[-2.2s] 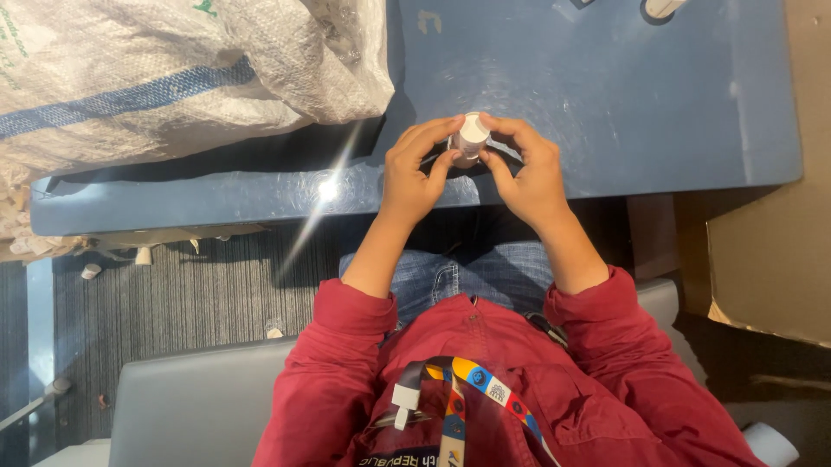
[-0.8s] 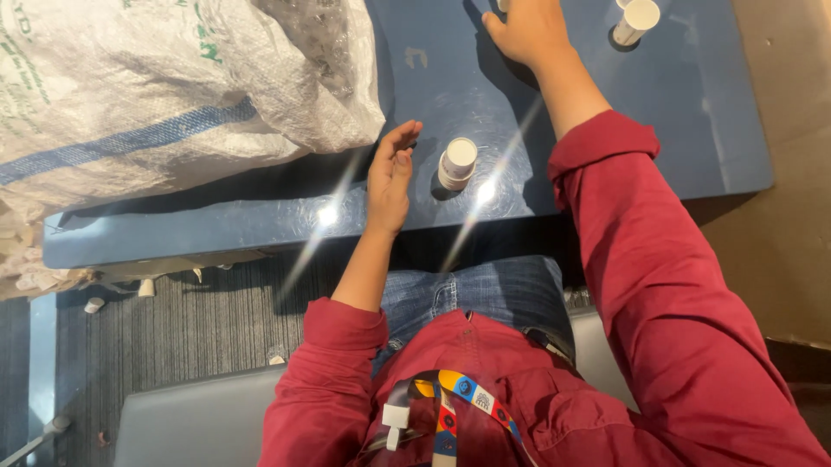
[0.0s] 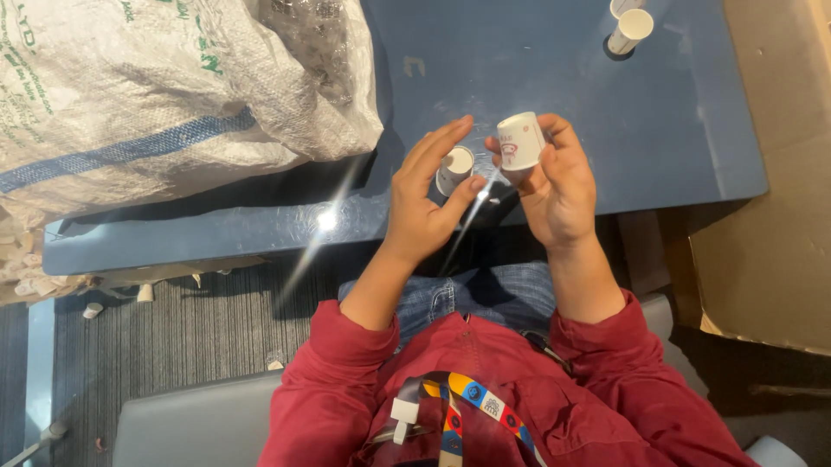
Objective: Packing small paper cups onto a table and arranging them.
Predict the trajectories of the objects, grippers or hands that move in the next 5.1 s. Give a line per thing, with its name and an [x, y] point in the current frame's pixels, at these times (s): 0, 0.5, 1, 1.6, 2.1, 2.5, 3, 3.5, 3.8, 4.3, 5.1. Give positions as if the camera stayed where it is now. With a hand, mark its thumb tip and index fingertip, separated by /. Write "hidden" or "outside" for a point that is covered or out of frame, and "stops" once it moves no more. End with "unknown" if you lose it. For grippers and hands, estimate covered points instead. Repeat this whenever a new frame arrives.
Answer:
small white paper cup: [519, 141] [469, 157] [453, 148] [448, 144] [450, 147] [454, 146] [454, 146] [454, 146] [454, 146] [454, 146] hidden
small white paper cup: [630, 31] [630, 31] [630, 31] [630, 31] [630, 31] [630, 31] [627, 19] [515, 123] [487, 154] [476, 170] [450, 147]
left hand: [482, 178]/[470, 123] [468, 169]/[456, 138] [446, 160]/[447, 138] [441, 153]/[442, 133] [438, 162]/[441, 142] [452, 179]/[438, 142] [469, 195]/[417, 113] [447, 175]/[413, 123] [461, 182]/[449, 143] [460, 183]/[457, 157] [431, 155]/[437, 132]
right hand: [550, 143]/[534, 121] [495, 163]/[493, 137] [464, 165]/[471, 120] [462, 161]/[459, 126] [457, 167]/[457, 135] [469, 177]/[466, 127] [595, 66]/[612, 34] [524, 144]/[546, 97] [503, 178]/[513, 143] [493, 185]/[497, 161] [468, 156]/[461, 127]

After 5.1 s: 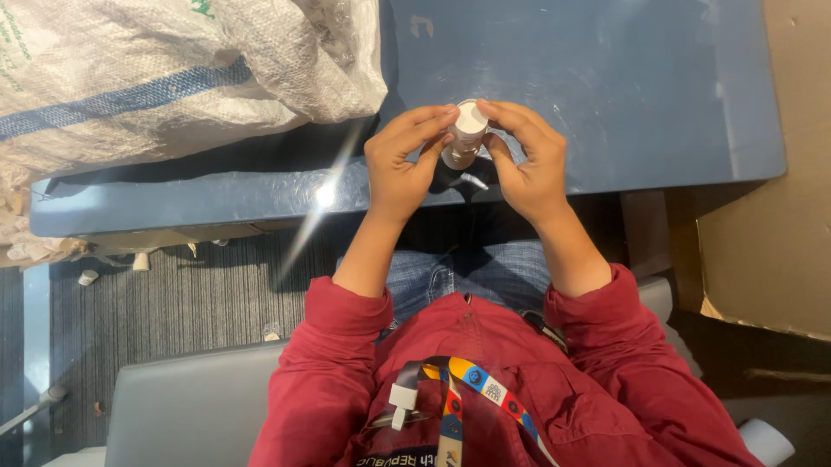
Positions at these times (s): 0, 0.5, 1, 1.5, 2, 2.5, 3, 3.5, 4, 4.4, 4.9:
small white paper cup: hidden hidden hidden hidden outside [570, 82] [520, 158] [502, 131] [479, 123] [478, 126] [472, 133]
left hand: [449, 134]/[457, 109] [457, 134]/[461, 111] [447, 144]/[456, 123] [482, 172]/[426, 88] [463, 167]/[422, 93] [439, 143]/[431, 106] [497, 186]/[497, 150] [482, 155]/[479, 122] [466, 138]/[464, 105] [461, 138]/[462, 110] [454, 153]/[465, 129]
right hand: [487, 136]/[482, 105] [477, 142]/[486, 101] [471, 154]/[480, 118] [610, 23]/outside [618, 1]/outside [570, 102]/[568, 83] [544, 169]/[527, 124] [522, 139]/[531, 105] [487, 136]/[496, 97] [484, 139]/[493, 112] [479, 153]/[480, 130]

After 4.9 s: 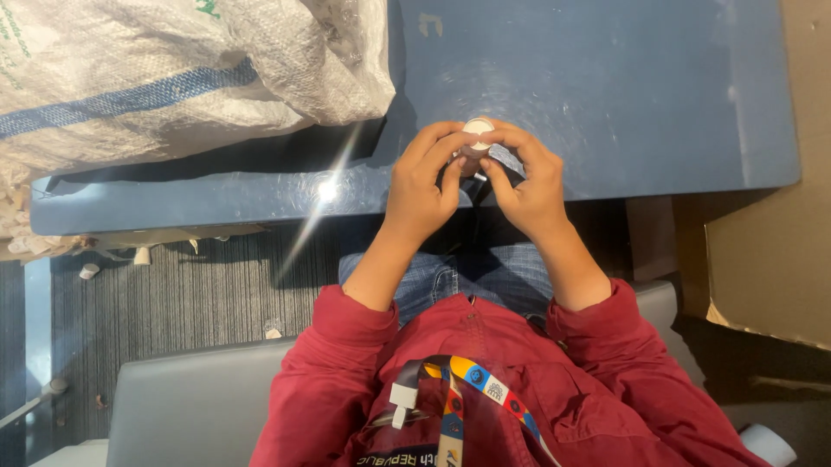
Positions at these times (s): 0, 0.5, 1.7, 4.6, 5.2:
small white paper cup: [476, 135] [474, 136] [493, 133] stops
bunch of white paper cups with red print: hidden hidden outside outside [697, 42]
left hand: [459, 157]/[471, 135] [471, 165]/[454, 113] outside outside/[820, 6] [709, 16]/[716, 1]
right hand: [484, 158]/[486, 135] [483, 171]/[492, 129] outside outside [704, 45]/[727, 27]

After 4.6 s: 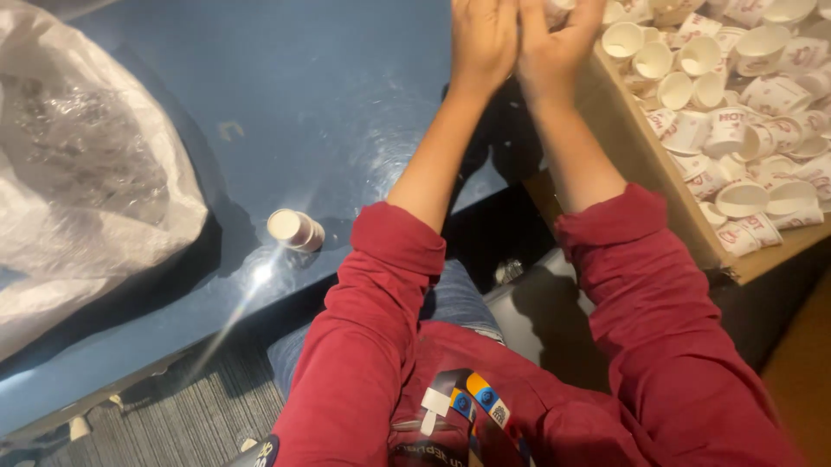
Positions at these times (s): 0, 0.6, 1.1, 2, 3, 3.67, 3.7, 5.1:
bunch of white paper cups with red print: [556, 10] [438, 62] [445, 59] [489, 95] stops
small white paper cup with red print: hidden hidden hidden [518, 80] [567, 135] [453, 239] [452, 245] [324, 250]
left hand: outside/[510, 1] [431, 43]/[432, 27] [416, 44]/[393, 19] [390, 39]/[376, 20] [442, 165]/[418, 137] [442, 270]/[436, 219] [438, 274]/[431, 225] [310, 287]/[293, 240]
right hand: outside [445, 62]/[452, 43] [475, 55]/[488, 25] [524, 49]/[530, 40] [548, 133]/[589, 113] [486, 223]/[452, 211] [482, 227]/[446, 220] [337, 273]/[324, 231]

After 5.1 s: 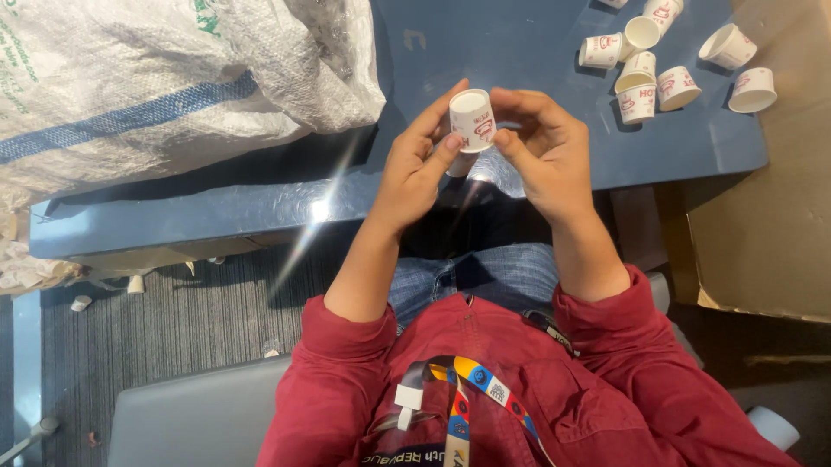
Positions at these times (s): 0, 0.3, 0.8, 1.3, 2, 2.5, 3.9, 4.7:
small white paper cup with red print: [636, 102] [636, 102] [636, 102] [636, 102] [636, 102] [636, 102] [627, 116] [522, 133]
left hand: [461, 137]/[464, 87] [455, 124]/[458, 86] [449, 130]/[463, 96] [448, 137]/[464, 108] [442, 140]/[462, 110] [441, 151]/[459, 120] [610, 126]/[627, 88] [510, 161]/[497, 127]
right hand: [491, 134]/[503, 85] [491, 138]/[502, 109] [482, 137]/[490, 101] [479, 141]/[483, 118] [475, 143]/[479, 119] [474, 152]/[474, 127] [640, 117]/[648, 104] [542, 139]/[552, 110]

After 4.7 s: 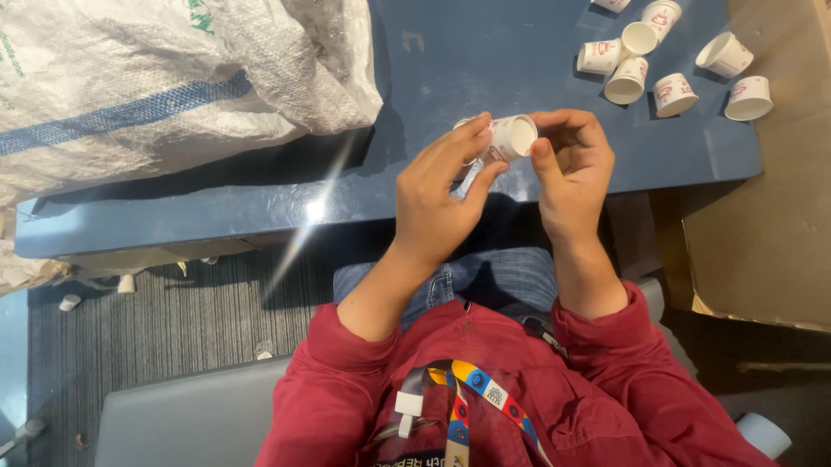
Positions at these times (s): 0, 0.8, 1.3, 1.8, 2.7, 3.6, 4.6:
bunch of white paper cups with red print: [667, 62] [667, 62] [667, 62] [667, 62] [667, 62] [667, 62] [608, 18]
small white paper cup with red print: [512, 137] [469, 129] [462, 134] [460, 136] [460, 133] [439, 174] [439, 174]
left hand: [499, 165]/[486, 132] [457, 137]/[459, 106] [450, 146]/[447, 119] [462, 160]/[446, 115] [457, 164]/[448, 117] [477, 168]/[454, 108] [618, 3]/outside
right hand: [531, 144]/[541, 115] [477, 134]/[481, 105] [468, 147]/[470, 110] [463, 150]/[468, 112] [456, 160]/[467, 113] [551, 140]/[574, 95] [622, 4]/outside

